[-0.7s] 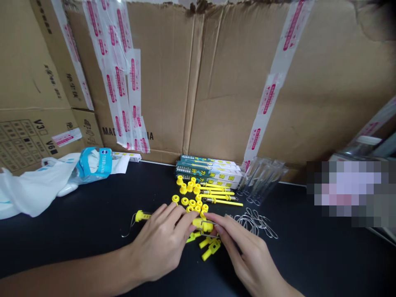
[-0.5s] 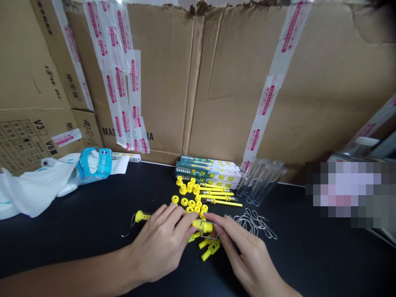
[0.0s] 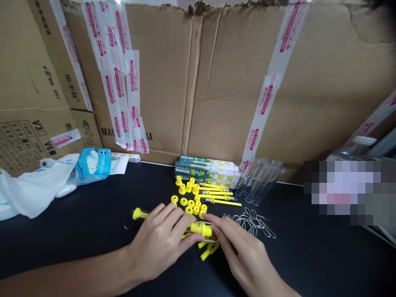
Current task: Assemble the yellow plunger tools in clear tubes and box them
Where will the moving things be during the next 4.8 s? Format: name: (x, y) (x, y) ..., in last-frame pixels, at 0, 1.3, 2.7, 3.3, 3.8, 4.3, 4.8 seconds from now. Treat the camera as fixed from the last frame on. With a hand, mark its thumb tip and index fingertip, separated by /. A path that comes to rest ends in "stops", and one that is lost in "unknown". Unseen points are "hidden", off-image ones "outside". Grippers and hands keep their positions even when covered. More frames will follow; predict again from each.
clear tube spring scale with yellow caps: (173, 223) (169, 233) (171, 235) (173, 236) (171, 232) (166, 234) (168, 230)
metal wire handle loop: (210, 233) (209, 233) (210, 237) (212, 236) (208, 238) (207, 239) (206, 241)
left hand: (200, 234)/(195, 226) (208, 241)/(194, 239) (208, 243)/(199, 238) (210, 246)/(200, 237) (213, 249)/(199, 230) (209, 240)/(190, 240) (206, 250)/(193, 232)
right hand: (218, 233)/(204, 218) (221, 236)/(202, 234) (224, 237)/(208, 241) (219, 231)/(212, 244) (222, 235)/(208, 240) (216, 251)/(199, 232) (219, 240)/(201, 224)

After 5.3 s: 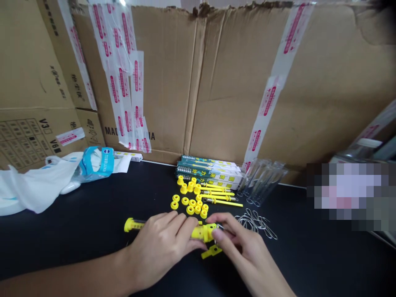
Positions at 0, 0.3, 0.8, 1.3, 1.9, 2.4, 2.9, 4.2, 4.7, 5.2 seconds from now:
clear tube spring scale with yellow caps: (168, 229) (172, 233) (174, 234) (171, 240) (169, 241) (165, 244) (166, 243) (160, 250) (162, 257) (164, 256)
metal wire handle loop: (220, 232) (221, 235) (222, 237) (214, 249) (212, 244) (208, 242) (205, 244) (203, 248) (207, 244) (214, 250)
left hand: (208, 243)/(194, 233) (205, 244)/(195, 238) (199, 243)/(201, 241) (202, 259)/(199, 245) (206, 250)/(197, 242) (192, 241)/(189, 243) (207, 263)/(189, 251) (200, 257)/(194, 262) (196, 251)/(191, 248) (209, 260)/(204, 259)
right hand: (213, 227)/(209, 230) (205, 236)/(204, 236) (206, 242)/(205, 233) (220, 234)/(207, 222) (220, 242)/(205, 227) (216, 240)/(213, 258) (218, 238)/(208, 247) (212, 246)/(215, 269) (217, 243)/(207, 242) (225, 243)/(207, 235)

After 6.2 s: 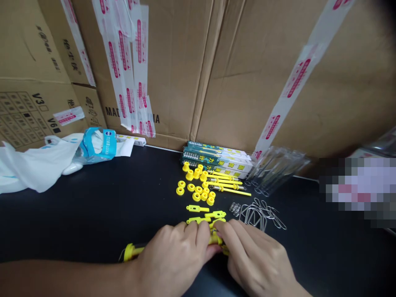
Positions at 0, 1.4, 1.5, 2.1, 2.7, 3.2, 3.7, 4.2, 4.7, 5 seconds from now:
clear tube spring scale with yellow caps: (173, 246) (177, 252) (177, 252) (179, 242) (181, 231) (177, 222) (184, 225) (180, 214) (181, 225) (178, 227)
metal wire handle loop: hidden (220, 241) (218, 240) hidden hidden (207, 208) (221, 237) (219, 238) (223, 251) (217, 254)
left hand: (208, 246)/(202, 240) (220, 266)/(205, 252) (218, 264)/(204, 249) (223, 258)/(203, 243) (220, 248)/(201, 234) (197, 227)/(205, 210) (210, 226)/(205, 224) (207, 223)/(209, 207) (214, 233)/(212, 212) (208, 232)/(211, 211)
right hand: (229, 235)/(216, 236) (234, 241)/(220, 253) (234, 241)/(217, 248) (234, 235)/(220, 247) (239, 232)/(215, 229) (226, 229)/(217, 208) (226, 221)/(215, 222) (219, 221)/(216, 208) (226, 228)/(222, 222) (225, 232)/(221, 224)

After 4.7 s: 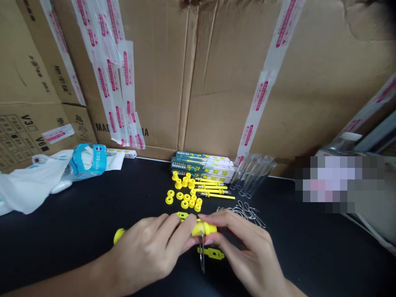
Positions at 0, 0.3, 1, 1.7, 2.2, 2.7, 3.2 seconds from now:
clear tube spring scale with yellow caps: (166, 233) (164, 234) (173, 227) (181, 222) (186, 218) (190, 206) (196, 202)
metal wire handle loop: (202, 252) (198, 256) (201, 222) (222, 222) (225, 218) (241, 210) (235, 200)
left hand: (195, 237)/(195, 218) (191, 236)/(194, 217) (180, 228)/(191, 220) (174, 229)/(177, 208) (165, 203)/(157, 218) (164, 197)/(148, 211) (168, 202)/(156, 218)
right hand: (206, 231)/(200, 226) (205, 235)/(200, 228) (204, 237)/(196, 217) (212, 231)/(207, 214) (217, 227)/(213, 212) (226, 206)/(221, 203) (239, 197)/(228, 186)

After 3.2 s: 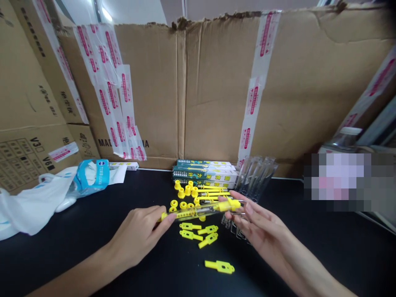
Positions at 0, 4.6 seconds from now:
clear tube spring scale with yellow caps: (199, 211) (159, 199)
left hand: (172, 213)/(160, 231) (152, 216)/(156, 204)

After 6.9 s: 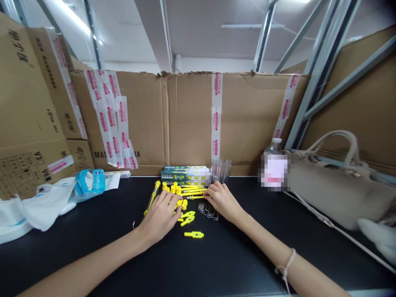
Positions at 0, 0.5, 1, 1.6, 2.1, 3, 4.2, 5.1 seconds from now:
yellow plunger rod with spring: (197, 197) (194, 197) (186, 201) (160, 181) (174, 190) (175, 200) (175, 211) (171, 200)
yellow round cap: hidden hidden hidden (173, 206) (174, 204) (189, 198) (177, 211) (175, 201)
left hand: (179, 205)/(183, 203) (177, 200)/(180, 195) (182, 204)/(185, 197) (154, 183)/(157, 185) (166, 195)/(167, 195) (169, 204)/(170, 205) (175, 216)/(177, 209) (167, 202)/(167, 207)

